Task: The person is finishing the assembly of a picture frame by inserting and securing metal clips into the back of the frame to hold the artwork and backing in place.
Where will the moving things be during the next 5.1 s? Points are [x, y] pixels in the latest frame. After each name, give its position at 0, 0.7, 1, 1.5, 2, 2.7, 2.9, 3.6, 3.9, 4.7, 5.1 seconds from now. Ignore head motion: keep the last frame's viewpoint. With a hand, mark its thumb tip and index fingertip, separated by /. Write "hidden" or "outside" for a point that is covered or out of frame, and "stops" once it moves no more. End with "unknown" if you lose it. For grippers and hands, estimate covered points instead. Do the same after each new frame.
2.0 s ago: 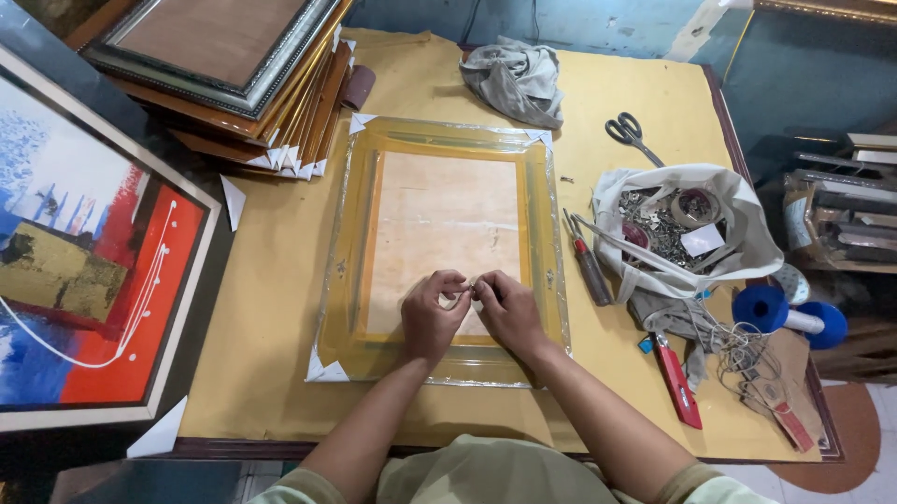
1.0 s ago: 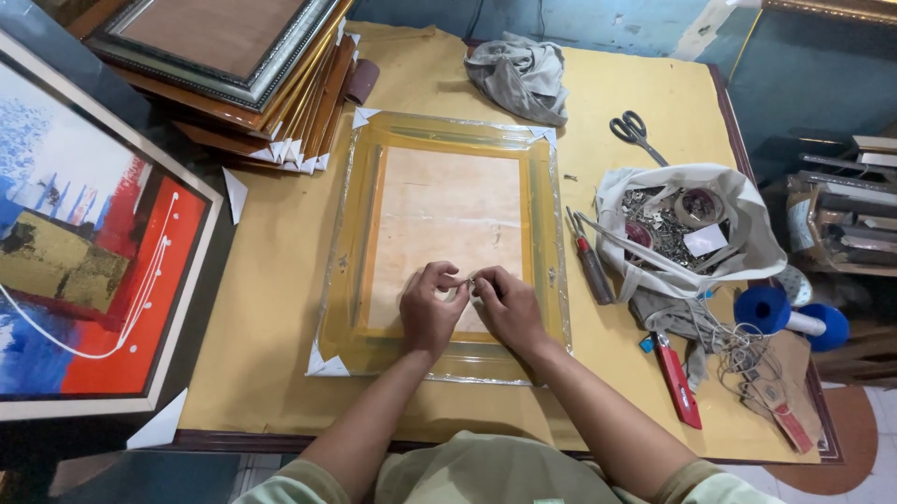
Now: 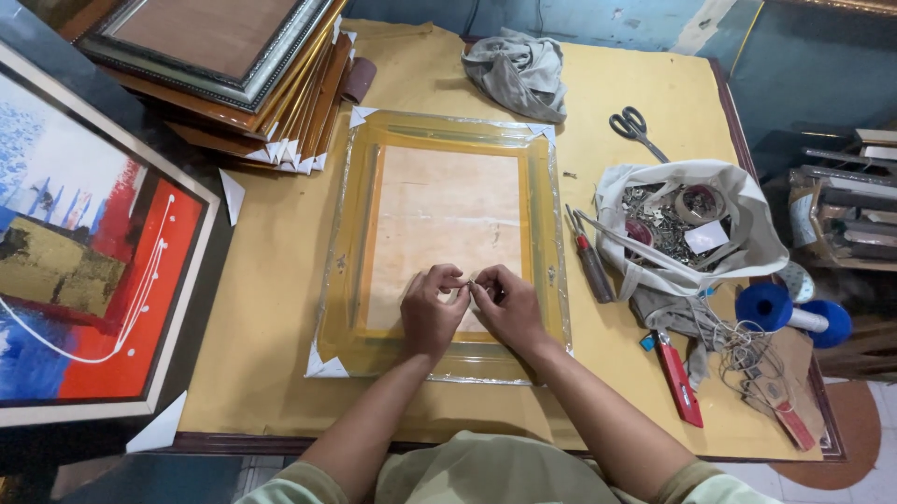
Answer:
screwdriver with dark handle and red collar: [589, 258] [589, 258] [589, 258] [589, 258] [589, 258] [601, 253] [601, 253] [419, 268] [373, 253] [340, 235] [322, 229]
small metal hanger clip with screw: [468, 283] [470, 284] [471, 283] [470, 283] [469, 281] [463, 269] [464, 269] [319, 264] [332, 253] stops
left hand: [463, 288]/[458, 277] [464, 291]/[463, 281] [464, 290]/[462, 279] [463, 291]/[463, 282] [464, 286]/[465, 278] [458, 273]/[459, 262] [461, 274]/[462, 268] [316, 270]/[317, 261] [324, 255]/[328, 247] [337, 257]/[337, 252] [329, 257]/[335, 249]
right hand: [474, 287]/[478, 283] [477, 288]/[479, 287] [481, 285]/[478, 283] [480, 285]/[478, 286] [480, 284]/[475, 285] [589, 288]/[593, 258] [598, 277]/[598, 256] [436, 286]/[438, 258] [395, 263]/[394, 240] [363, 243]/[361, 222] [348, 241]/[338, 231]

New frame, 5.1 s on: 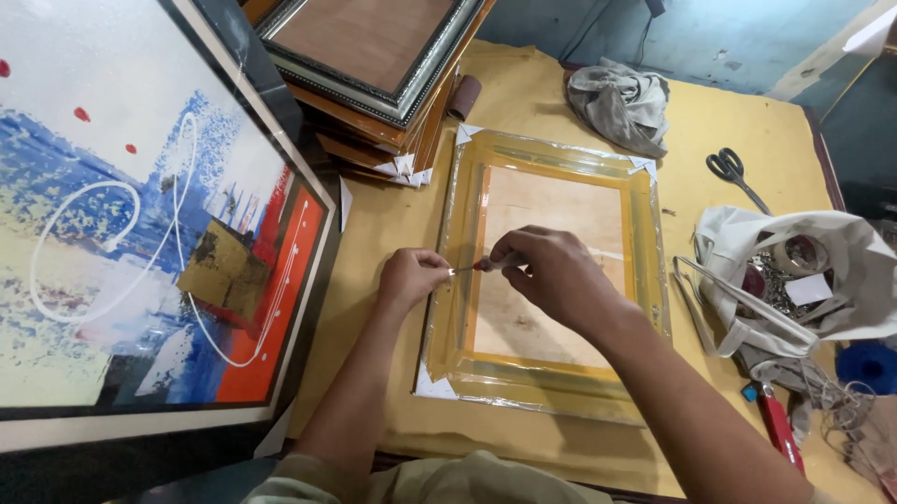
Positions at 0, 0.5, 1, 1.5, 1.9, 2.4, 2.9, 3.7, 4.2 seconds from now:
screwdriver with dark handle and red collar: [493, 262] [479, 255] [471, 263] [475, 262] [470, 262] [466, 263] [463, 262] [473, 269] [467, 263]
right hand: [507, 274]/[497, 263] [494, 252]/[480, 246] [484, 264]/[472, 265] [490, 266]/[475, 259] [492, 264]/[473, 265] [465, 246]/[503, 253] [465, 249]/[479, 253] [470, 268]/[485, 231] [463, 250]/[500, 246]

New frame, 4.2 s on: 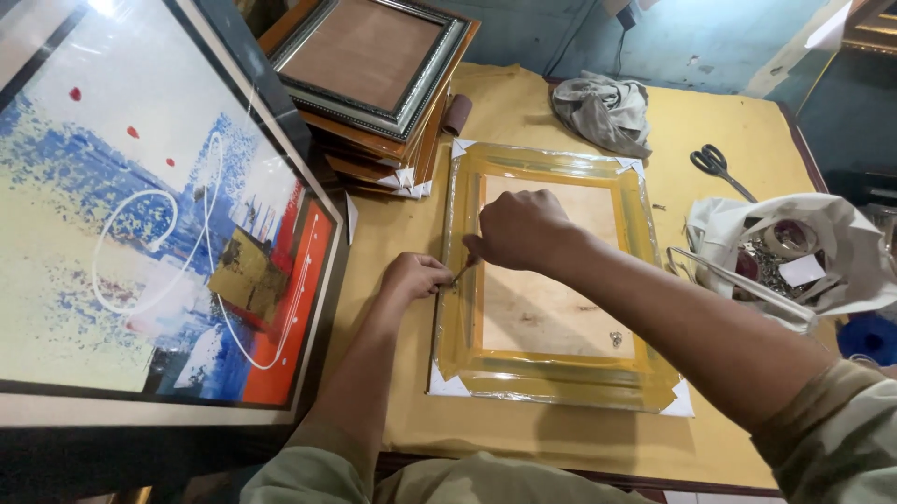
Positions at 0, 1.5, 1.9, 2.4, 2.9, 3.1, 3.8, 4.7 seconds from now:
right hand: [468, 247]/[502, 243] [483, 263]/[482, 261] [481, 265]/[479, 261] [498, 263]/[486, 269] [483, 262]/[477, 271] [464, 254]/[480, 262] [466, 248]/[485, 264] [467, 260]/[472, 268]

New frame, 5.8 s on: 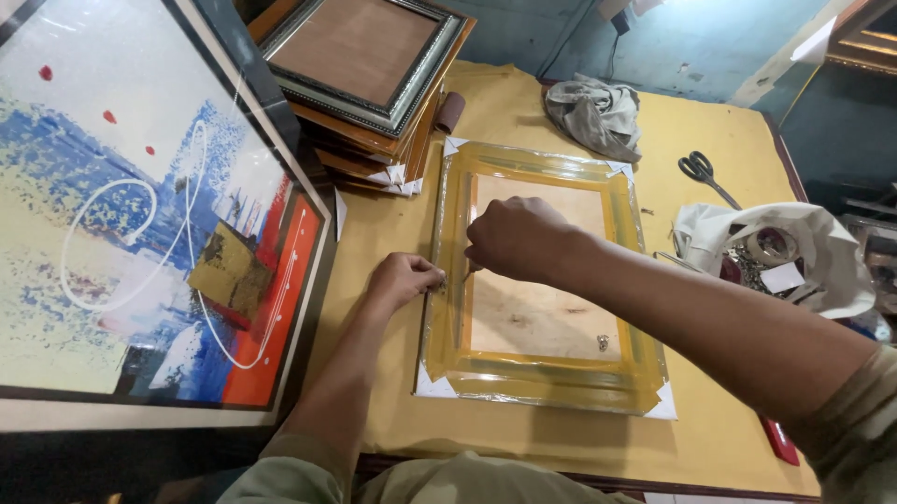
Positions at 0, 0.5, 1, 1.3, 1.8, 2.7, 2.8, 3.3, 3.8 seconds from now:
right hand: [475, 248]/[497, 256] [469, 250]/[473, 260] [467, 256]/[470, 264] [456, 248]/[483, 253] [462, 255]/[473, 265] [473, 242]/[472, 258] [471, 234]/[481, 251] [469, 243]/[478, 256] [465, 223]/[492, 244]

